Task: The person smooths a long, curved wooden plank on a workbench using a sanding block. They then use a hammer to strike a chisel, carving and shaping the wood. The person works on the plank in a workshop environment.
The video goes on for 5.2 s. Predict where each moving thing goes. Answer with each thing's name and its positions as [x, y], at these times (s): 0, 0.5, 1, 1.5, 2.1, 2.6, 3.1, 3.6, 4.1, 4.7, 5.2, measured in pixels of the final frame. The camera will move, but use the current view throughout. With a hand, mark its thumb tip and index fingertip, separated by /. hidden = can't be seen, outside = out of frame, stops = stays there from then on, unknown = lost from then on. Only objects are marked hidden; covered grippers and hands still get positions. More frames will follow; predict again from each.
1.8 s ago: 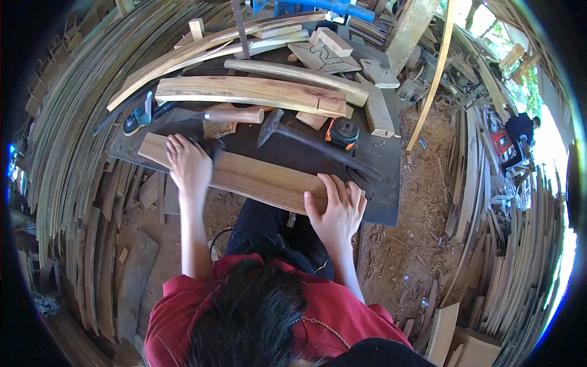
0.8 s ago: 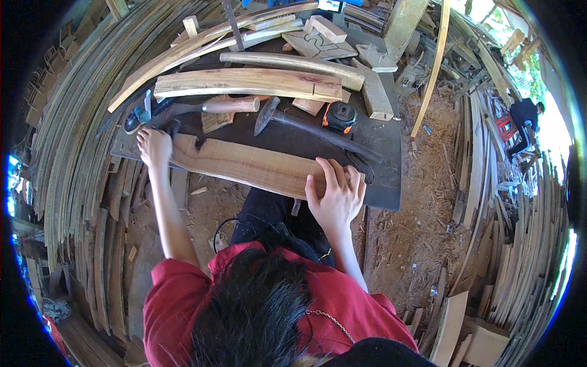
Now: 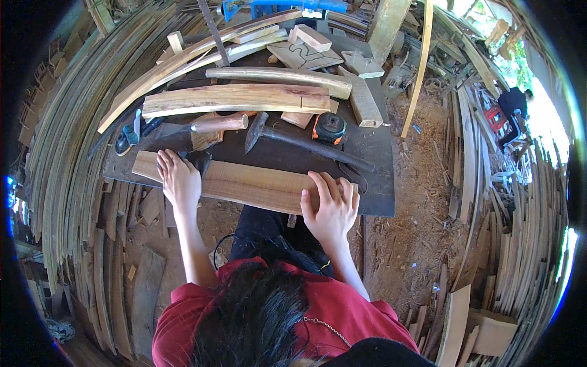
notched wooden plank: [244, 184] [243, 183] [235, 184] [233, 182] [231, 182] [232, 180] [234, 179] [239, 180] stops
dark folded sandpaper: [191, 164] [206, 169] [304, 197] [352, 211] [211, 179] [308, 189] [276, 183] [212, 174] [333, 191] [333, 193] [201, 173]
left hand: [177, 157]/[160, 148] [199, 162]/[180, 149] [314, 208]/[316, 178] [336, 257]/[335, 193] [198, 179]/[201, 174] [194, 181]/[197, 175] [193, 180]/[194, 172] [194, 178]/[195, 169] [190, 183]/[193, 173] [186, 183]/[190, 174] [192, 178]/[191, 169]
right hand: [308, 191]/[315, 173] [307, 191]/[314, 173] [345, 209]/[347, 192] [357, 206]/[365, 179] [215, 188]/[217, 170] [312, 195]/[297, 171] [272, 192]/[268, 163] [222, 190]/[213, 162] [324, 198]/[328, 172] [325, 198]/[334, 174] [210, 184]/[208, 157]

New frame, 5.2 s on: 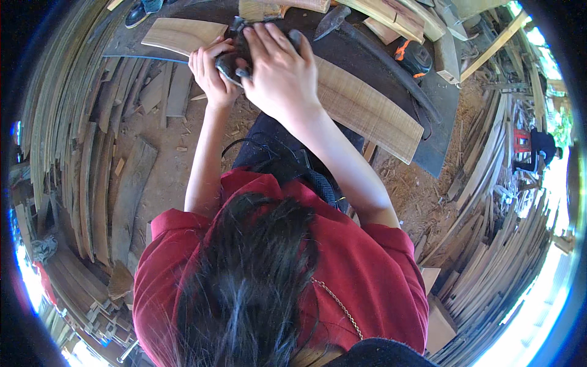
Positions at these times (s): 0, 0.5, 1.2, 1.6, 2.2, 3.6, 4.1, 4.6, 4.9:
notched wooden plank: [288, 76] [280, 73] [281, 74] [287, 73] [291, 78] [290, 73] [286, 87] [307, 64] [306, 63]
dark folded sandpaper: [242, 51] [332, 93] [395, 128] [273, 72] [272, 70] [236, 55] [182, 44] [229, 30] [285, 24]
left hand: [228, 55]/[228, 45] [223, 66]/[212, 57] [219, 65]/[209, 54] [218, 60]/[212, 49] [221, 62]/[213, 51] [260, 46]/[253, 20] [177, 37]/[170, 25] [242, 17]/[233, 12] [322, 38]/[304, 37]
right hand: [250, 67]/[259, 33] [326, 101]/[339, 66] [382, 134]/[398, 104] [276, 88]/[289, 46] [269, 85]/[287, 45] [353, 103]/[374, 68] [337, 137]/[352, 96] [367, 80]/[388, 86] [359, 76]/[381, 87]

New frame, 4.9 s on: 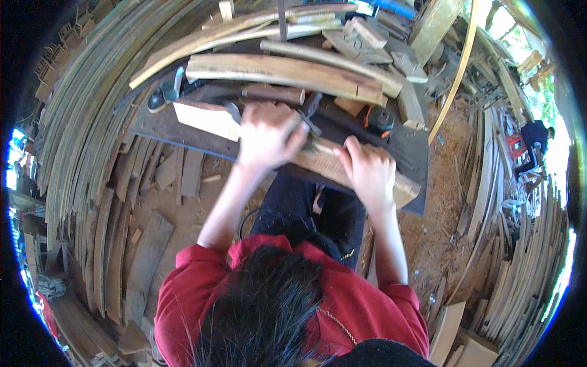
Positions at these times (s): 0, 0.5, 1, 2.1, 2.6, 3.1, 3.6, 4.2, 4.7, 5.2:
notched wooden plank: [293, 147] [289, 158] [292, 160] [288, 165] [283, 164] [280, 161] [282, 160] [280, 148] [280, 141] [281, 150]
dark folded sandpaper: [273, 117] [209, 115] [256, 129] [206, 129] [248, 144] [364, 170] [364, 169] [286, 133] [240, 111] [192, 105]
left hand: [301, 125]/[288, 126] [221, 103]/[219, 110] [269, 121]/[258, 129] [210, 116]/[210, 119] [265, 137]/[260, 141] [390, 175]/[376, 177] [386, 172]/[373, 175] [307, 132]/[299, 139] [253, 101]/[248, 107] [202, 95]/[200, 104]
right hand: [335, 150]/[354, 154] [329, 159]/[349, 163] [329, 162]/[350, 164] [331, 162]/[348, 175] [377, 197]/[397, 188] [370, 194]/[386, 182] [366, 189]/[381, 181] [364, 187]/[383, 184] [365, 187]/[384, 183] [375, 181]/[396, 162]

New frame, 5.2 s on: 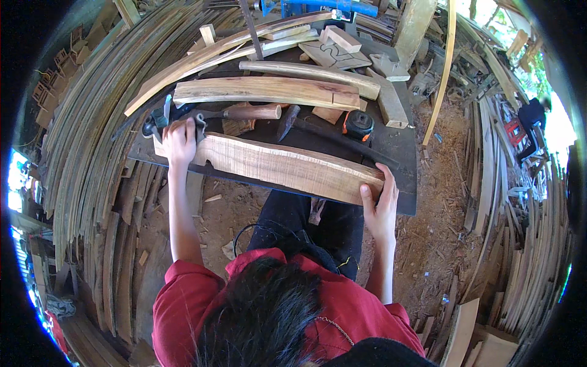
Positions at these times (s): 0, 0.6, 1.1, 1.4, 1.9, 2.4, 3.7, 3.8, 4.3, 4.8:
dark folded sandpaper: [183, 128] [244, 150] [187, 142] [204, 147] [224, 155] [211, 156] [223, 155] [188, 143] [211, 148] [234, 155]
left hand: [191, 119]/[191, 126] [247, 150]/[249, 149] [195, 138]/[192, 128] [209, 147]/[208, 135] [225, 156]/[231, 143] [216, 158]/[216, 150] [226, 155]/[225, 146] [189, 139]/[189, 140] [212, 149]/[210, 145] [240, 159]/[234, 151]
right hand: [360, 186]/[382, 165] [329, 201]/[350, 164] [328, 200]/[349, 166] [330, 202]/[350, 167] stops

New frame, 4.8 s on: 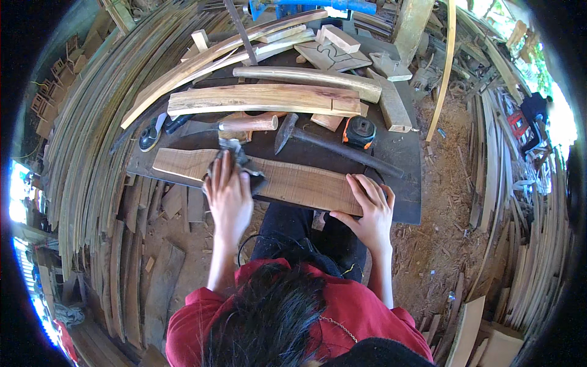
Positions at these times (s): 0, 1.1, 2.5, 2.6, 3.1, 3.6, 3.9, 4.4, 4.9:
dark folded sandpaper: [233, 167] [236, 164] [194, 158] [162, 152] [193, 158] [232, 165] [167, 146] [162, 154] [171, 158]
left hand: [239, 171]/[232, 162] [238, 163]/[227, 150] [201, 159]/[191, 151] [170, 153]/[162, 147] [202, 158]/[188, 145] [237, 166]/[226, 150] [176, 144]/[166, 139] [166, 154]/[164, 152] [175, 153]/[174, 153]

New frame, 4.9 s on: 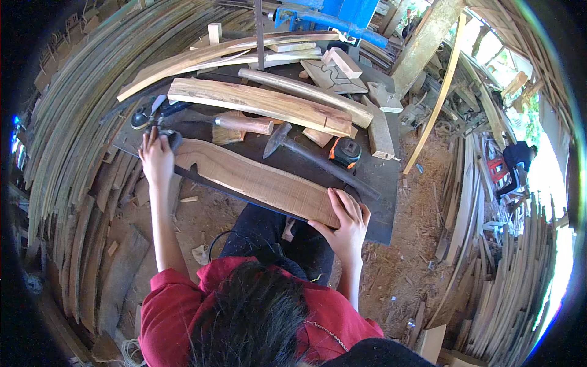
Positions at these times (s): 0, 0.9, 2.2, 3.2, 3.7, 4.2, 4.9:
dark folded sandpaper: [161, 140] [214, 158] [194, 152] [224, 161] [184, 145] [162, 138] [180, 143]
left hand: [167, 137]/[165, 136] [210, 158]/[206, 150] [193, 154]/[191, 149] [223, 161]/[222, 159] [187, 146]/[186, 145] [167, 135]/[161, 128] [185, 143]/[180, 138]

